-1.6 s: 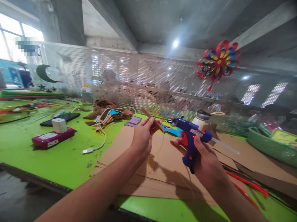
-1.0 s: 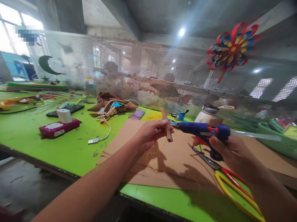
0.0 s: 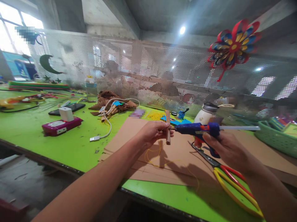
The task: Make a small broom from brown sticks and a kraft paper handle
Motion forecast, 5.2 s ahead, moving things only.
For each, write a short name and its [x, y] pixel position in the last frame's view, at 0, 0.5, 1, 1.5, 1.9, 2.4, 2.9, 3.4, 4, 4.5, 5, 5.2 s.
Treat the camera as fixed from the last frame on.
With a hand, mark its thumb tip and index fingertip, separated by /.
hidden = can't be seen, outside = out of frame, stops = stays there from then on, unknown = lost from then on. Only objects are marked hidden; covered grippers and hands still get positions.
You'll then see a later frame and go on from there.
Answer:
blue hot glue gun: [200, 129] [198, 130] [199, 131] [199, 132] [200, 130] [199, 129] [199, 133] [199, 132] [200, 132] [200, 135] [199, 137] [199, 134]
right hand: [202, 136]/[201, 147] [202, 137]/[200, 147] [203, 138]/[202, 149] [204, 138]/[203, 150] [204, 136]/[205, 148] [203, 135]/[204, 147] [203, 139]/[204, 151] [203, 139]/[204, 151] [204, 138]/[205, 151] [204, 141]/[203, 152] [204, 143]/[200, 152] [203, 140]/[203, 151]

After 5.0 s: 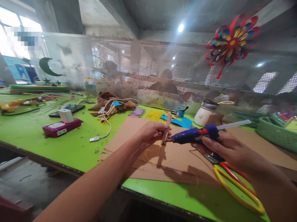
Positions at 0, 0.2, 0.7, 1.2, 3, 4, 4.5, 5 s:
blue hot glue gun: [197, 134] [197, 131] [197, 134] [198, 135] [204, 133] [177, 132] stops
left hand: [168, 127]/[171, 130] [169, 128]/[171, 130] [168, 127]/[171, 130] [167, 127]/[171, 130] [166, 126]/[170, 129] [168, 123]/[170, 126] [174, 125]/[176, 129] [173, 124]/[175, 128]
right hand: [202, 140]/[199, 150] [201, 138]/[202, 149] [201, 140]/[202, 151] [202, 141]/[203, 153] [211, 134]/[205, 147] [179, 129]/[177, 132] [169, 135]/[169, 140] [171, 134]/[169, 140]

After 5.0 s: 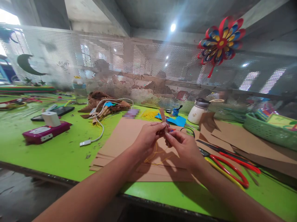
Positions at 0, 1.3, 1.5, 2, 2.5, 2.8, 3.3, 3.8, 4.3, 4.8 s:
bundle of brown strips with yellow string: [165, 126] [164, 128] [165, 127] [165, 127] [163, 130] [162, 130] [161, 130] [163, 129] [164, 130] [163, 132]
left hand: [168, 124]/[170, 128] [170, 129]/[168, 132] [172, 131]/[171, 132] [171, 130]/[170, 131] [166, 128]/[166, 131] [166, 128]/[166, 131] [164, 125]/[164, 129] [167, 127]/[167, 131] [168, 127]/[169, 131] [167, 128]/[166, 134]
right hand: [166, 134]/[165, 140] [165, 137]/[164, 142] [166, 137]/[166, 142] [165, 139]/[164, 141] [162, 141]/[163, 143] [162, 141]/[162, 143] [162, 143]/[158, 138] [165, 136]/[161, 140] [165, 136]/[165, 144] [163, 138]/[162, 143]

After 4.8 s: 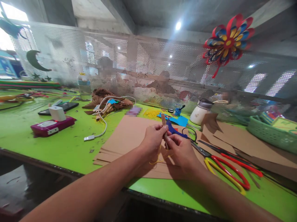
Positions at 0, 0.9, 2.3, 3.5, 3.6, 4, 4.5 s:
bundle of brown strips with yellow string: [165, 130] [161, 129] [163, 128] [167, 130] [168, 130] [167, 133] [169, 135]
left hand: [169, 127]/[168, 132] [165, 124]/[164, 128] [166, 121]/[171, 125] [167, 124]/[176, 128] [168, 125]/[176, 128] [169, 127]/[176, 132] [171, 127]/[178, 133]
right hand: [165, 136]/[164, 142] [163, 140]/[163, 145] [177, 129]/[173, 134] [180, 128]/[175, 130] [180, 127]/[178, 133] [182, 125]/[181, 130] [180, 126]/[176, 128]

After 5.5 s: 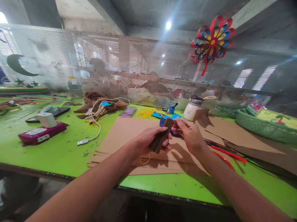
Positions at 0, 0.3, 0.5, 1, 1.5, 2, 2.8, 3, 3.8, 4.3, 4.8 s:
bundle of brown strips with yellow string: [161, 136] [163, 136] [162, 138] [162, 145] [167, 122] [162, 121] [159, 129] [159, 129] [159, 129] [160, 130] [159, 125]
left hand: [166, 128]/[170, 138] [167, 129]/[171, 140] [167, 130]/[170, 142] [171, 134]/[174, 150] [146, 109]/[148, 114] [164, 121]/[168, 127] [158, 123]/[164, 123] [159, 123]/[165, 123] [158, 123]/[165, 124] [161, 125]/[166, 127] [166, 130]/[166, 127]
right hand: [177, 120]/[172, 123] [175, 126]/[171, 114] [174, 126]/[170, 119] [175, 128]/[171, 125] [180, 119]/[181, 120] [174, 121]/[176, 123] [160, 134]/[161, 134] [159, 135]/[159, 134] [159, 140]/[157, 135] [160, 138]/[158, 136] [162, 135]/[159, 137]

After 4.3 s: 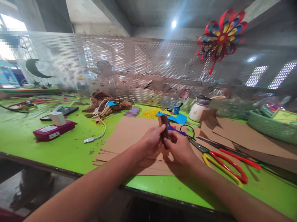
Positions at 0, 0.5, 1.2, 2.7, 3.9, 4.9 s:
bundle of brown strips with yellow string: [164, 130] [164, 126] [166, 130] [162, 129] [149, 114] [132, 115]
left hand: [166, 126]/[171, 128] [171, 130]/[171, 127] [166, 128]/[168, 127] [163, 125]/[165, 125] [150, 115]/[153, 111] [133, 113]/[134, 110]
right hand: [164, 139]/[162, 136] [166, 136]/[163, 138] [166, 133]/[163, 138] [164, 135]/[159, 133] [161, 144]/[158, 142] [145, 111]/[147, 110]

